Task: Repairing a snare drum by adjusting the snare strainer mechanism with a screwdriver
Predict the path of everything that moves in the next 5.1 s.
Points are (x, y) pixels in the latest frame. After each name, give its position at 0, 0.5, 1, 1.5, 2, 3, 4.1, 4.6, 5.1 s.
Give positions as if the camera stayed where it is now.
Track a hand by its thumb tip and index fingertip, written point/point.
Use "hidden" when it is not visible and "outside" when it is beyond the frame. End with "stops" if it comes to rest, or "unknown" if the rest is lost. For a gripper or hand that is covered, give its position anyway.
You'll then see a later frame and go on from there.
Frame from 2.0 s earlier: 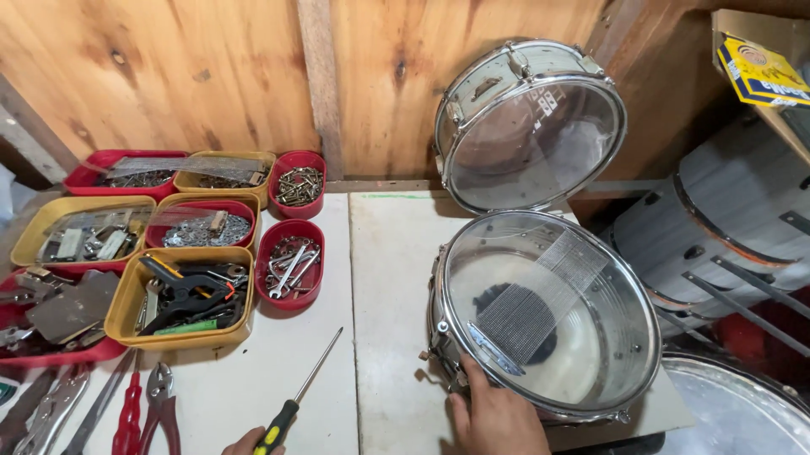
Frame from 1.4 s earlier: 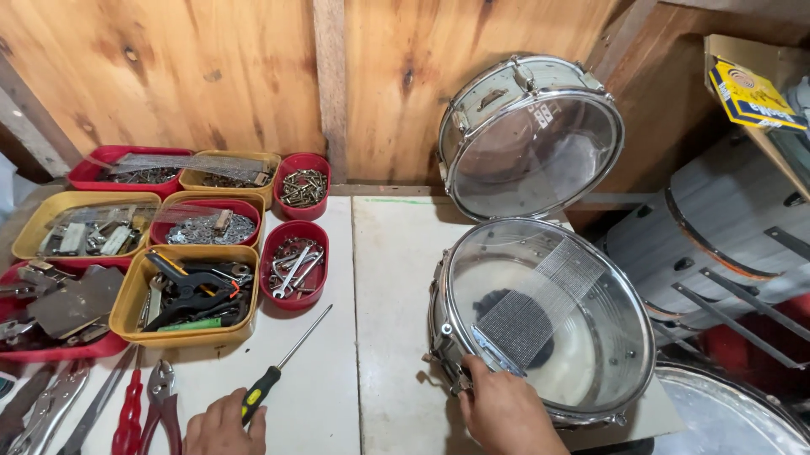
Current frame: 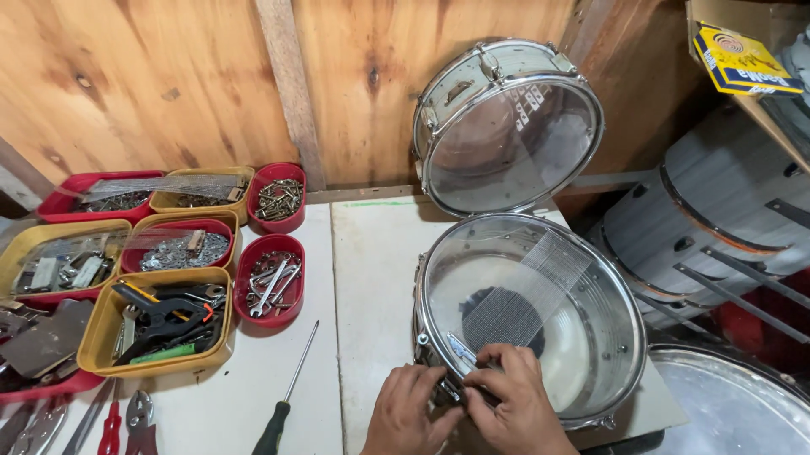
left hand: (458, 412)/(443, 374) (460, 402)/(437, 375) (455, 396)/(438, 376) (454, 416)/(432, 374) (450, 346)/(448, 315) (444, 330)/(441, 307) (449, 410)/(448, 382) (442, 423)/(432, 394) (421, 420)/(429, 405)
right hand: (470, 395)/(465, 386) (490, 383)/(476, 376) (492, 381)/(476, 376) (492, 380)/(478, 374) (503, 384)/(519, 388) (493, 409)/(503, 384) (503, 406)/(505, 392) (513, 382)/(510, 371) (520, 371)/(511, 364)

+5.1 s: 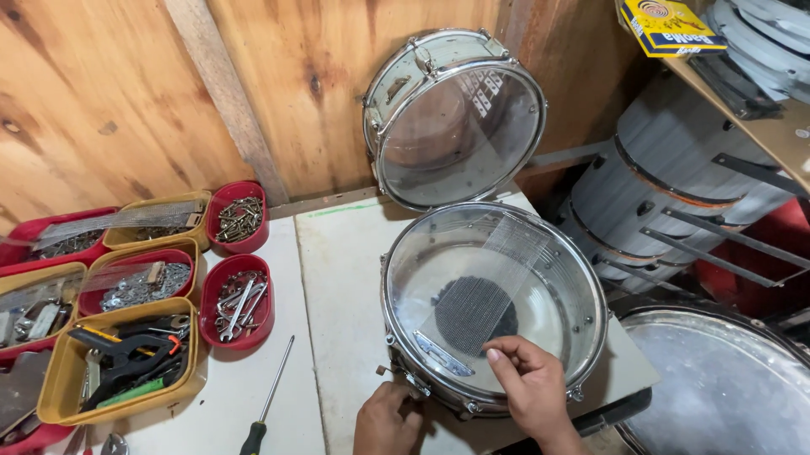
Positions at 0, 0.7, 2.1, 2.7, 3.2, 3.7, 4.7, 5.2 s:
metal snare wires: (485, 294) (486, 294) (485, 293) (485, 293) (485, 294) (483, 293) (487, 270) (488, 269)
left hand: (408, 419)/(415, 402) (421, 406)/(420, 410) (418, 395)/(420, 374) (419, 411)/(421, 395) (413, 400)/(425, 385) (424, 410)/(425, 385) (422, 413)/(426, 379) (433, 370)/(433, 367)
right hand: (493, 357)/(485, 351) (487, 361)/(479, 357) (486, 363)/(477, 361) (485, 366)/(476, 363) (483, 370)/(476, 367) (465, 375)/(446, 345) (483, 359)/(399, 344) (466, 347)/(413, 336)

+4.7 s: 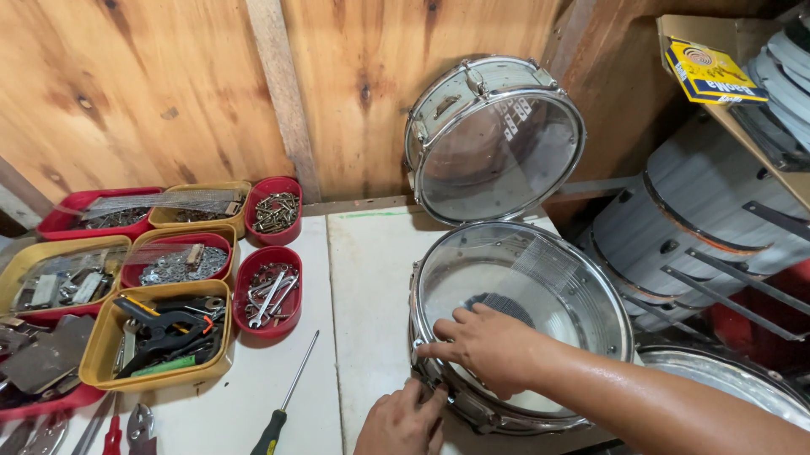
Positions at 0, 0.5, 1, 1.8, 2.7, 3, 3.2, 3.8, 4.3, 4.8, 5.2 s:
metal snare wires: (521, 288) (524, 287) (517, 312) (532, 298) (517, 266) (529, 295) stops
left hand: (435, 424)/(442, 390) (452, 382)/(452, 378) (459, 366)/(459, 376) (450, 358)/(449, 372) (396, 296)/(400, 293) (376, 296)/(377, 296) (393, 377)/(392, 369) (429, 407)/(424, 387) stops
right hand: (502, 377)/(421, 352) (488, 363)/(436, 345) (539, 314)/(519, 282) (547, 376)/(543, 353) (543, 369)/(538, 348) stops

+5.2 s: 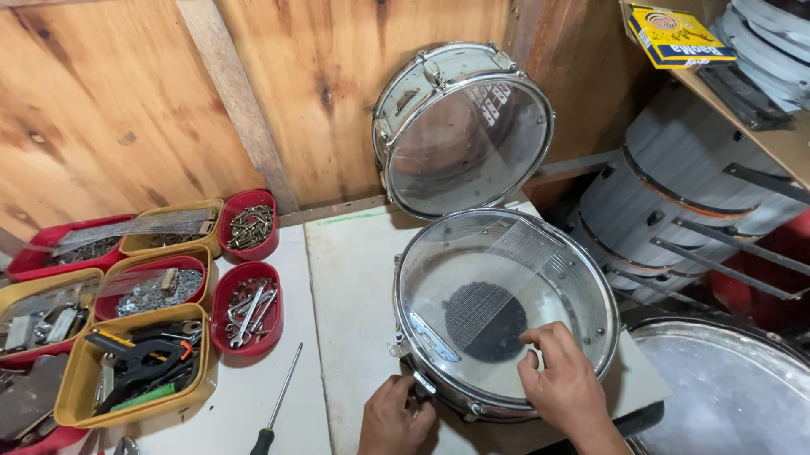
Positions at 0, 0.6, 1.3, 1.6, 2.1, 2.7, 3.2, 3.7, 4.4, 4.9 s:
chrome snare drum with black center dot: (505, 313) (504, 314) (505, 314) (504, 314) (501, 313) (499, 318) (495, 318) (483, 327) (475, 338) (478, 334)
left hand: (424, 405)/(416, 385) (424, 404)/(416, 385) (435, 398)/(420, 372) (433, 400)/(419, 372) (433, 402)/(416, 373) (418, 420)/(410, 406) (413, 411)/(408, 395) (380, 404)/(377, 382) (345, 378)/(341, 358) (312, 352)/(337, 356)
right hand: (533, 356)/(526, 339) (531, 357)/(525, 338) (533, 357)/(526, 340) (531, 357)/(525, 340) (531, 359)/(524, 342) (525, 384)/(536, 370) (522, 421)/(525, 403) (473, 432)/(478, 419) (438, 404)/(451, 386) (446, 371)/(458, 352)

